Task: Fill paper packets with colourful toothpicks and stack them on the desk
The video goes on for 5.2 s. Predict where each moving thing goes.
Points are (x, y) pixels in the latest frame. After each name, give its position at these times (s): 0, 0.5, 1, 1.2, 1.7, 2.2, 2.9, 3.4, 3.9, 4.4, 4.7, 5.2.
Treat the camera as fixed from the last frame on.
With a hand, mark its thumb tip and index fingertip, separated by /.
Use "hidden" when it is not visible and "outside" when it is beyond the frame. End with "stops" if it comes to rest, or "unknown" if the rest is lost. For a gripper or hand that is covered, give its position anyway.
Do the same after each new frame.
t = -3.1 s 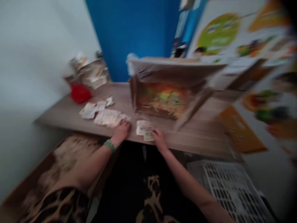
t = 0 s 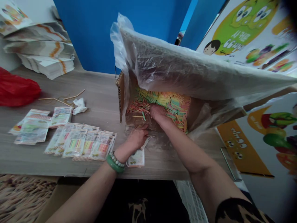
printed toothpick packet 1: (144, 140) (144, 140) (145, 140) (145, 140) (146, 141) (159, 123) (150, 127) (154, 139) (161, 138) (166, 127) (166, 105) (150, 134)
bunch of colourful toothpicks 1: hidden hidden hidden hidden (160, 112) (156, 116) (151, 117) (165, 122) (157, 125) (157, 120) hidden hidden
left hand: (146, 136)/(148, 137) (146, 136)/(148, 137) (145, 136)/(148, 137) (145, 136)/(149, 136) (146, 137)/(148, 138) (154, 119)/(153, 123) (146, 123)/(142, 122) (151, 136)/(145, 138) (154, 137)/(150, 138) (159, 126)/(153, 130) (162, 101)/(160, 102) (153, 128)/(152, 124)
right hand: (151, 110)/(151, 110) (160, 113)/(159, 113) unknown

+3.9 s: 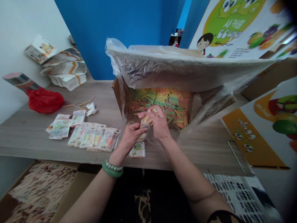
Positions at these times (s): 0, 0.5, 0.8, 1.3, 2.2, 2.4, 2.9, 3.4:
printed toothpick packet 1: (145, 125) (148, 117) (152, 102) (143, 122) (112, 133) (109, 134) (110, 139) (110, 139)
printed toothpick packet 2: hidden hidden hidden hidden (136, 143) (138, 144) (145, 145) (140, 129)
left hand: (149, 129)/(146, 130) (152, 119)/(149, 124) (154, 97)/(155, 99) (146, 121)/(147, 118) (116, 136)/(117, 129) (112, 135)/(114, 127) (127, 137)/(128, 134) (140, 129)/(141, 126)
right hand: (149, 109)/(150, 111) (148, 109)/(150, 111) (157, 95)/(157, 94) (147, 122)/(150, 124) (138, 146)/(141, 142) (143, 145)/(143, 142) (147, 143)/(148, 142) (144, 127)/(145, 129)

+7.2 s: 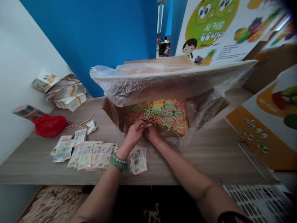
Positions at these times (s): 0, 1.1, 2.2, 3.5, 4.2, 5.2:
printed toothpick packet 2: (146, 126) (124, 141) (131, 125) (135, 139) (136, 141) (139, 121)
bunch of colourful toothpicks 2: hidden (146, 117) (147, 122) (139, 125) (137, 125) (143, 114)
left hand: (145, 126)/(145, 127) (132, 141)/(132, 140) (137, 124)/(136, 121) (141, 137)/(139, 139) (143, 138)/(142, 140) (142, 117)/(145, 116)
right hand: (144, 125)/(141, 125) (144, 118)/(143, 118) (144, 125)/(145, 125) (137, 114)/(138, 117) (135, 119)/(137, 121) (156, 104)/(156, 103)

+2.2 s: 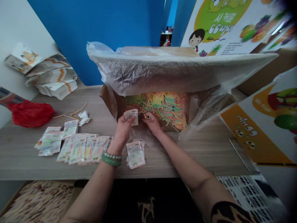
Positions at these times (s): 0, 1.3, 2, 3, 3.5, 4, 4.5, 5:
printed toothpick packet 2: (131, 117) (136, 133) (138, 134) (142, 114) (133, 128) (107, 153) (105, 147) (102, 153)
printed toothpick packet 3: (135, 155) (135, 155) (135, 155) (135, 155) (135, 155) (135, 155) (135, 153) (144, 145)
bunch of colourful toothpicks 2: (146, 116) (142, 118) (140, 118) (144, 106) hidden hidden hidden hidden
left hand: (137, 117)/(135, 113) (141, 130)/(139, 133) (144, 132)/(142, 134) (144, 110)/(145, 109) (140, 125)/(143, 119) (105, 144)/(108, 138) (117, 155)/(120, 148) (125, 150)/(124, 141)
right hand: (143, 119)/(144, 118) (141, 106)/(141, 108) (138, 111)/(139, 113) (158, 97)/(157, 96) (143, 126)/(143, 127) (140, 154)/(144, 152) (145, 151)/(143, 150) (148, 145)/(149, 149)

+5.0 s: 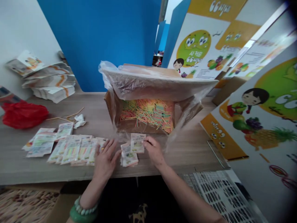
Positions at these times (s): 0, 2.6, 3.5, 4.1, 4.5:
printed toothpick packet 3: (138, 142) (139, 141) (133, 136) (128, 139) (128, 139)
left hand: (120, 148)/(120, 141) (144, 141)/(143, 142) (137, 135)/(136, 136) (133, 138)/(133, 139) (132, 138)/(131, 139)
right hand: (142, 142)/(142, 146) (164, 113)/(161, 111) (145, 118)/(143, 117) (137, 122)/(136, 122) (146, 110)/(147, 110)

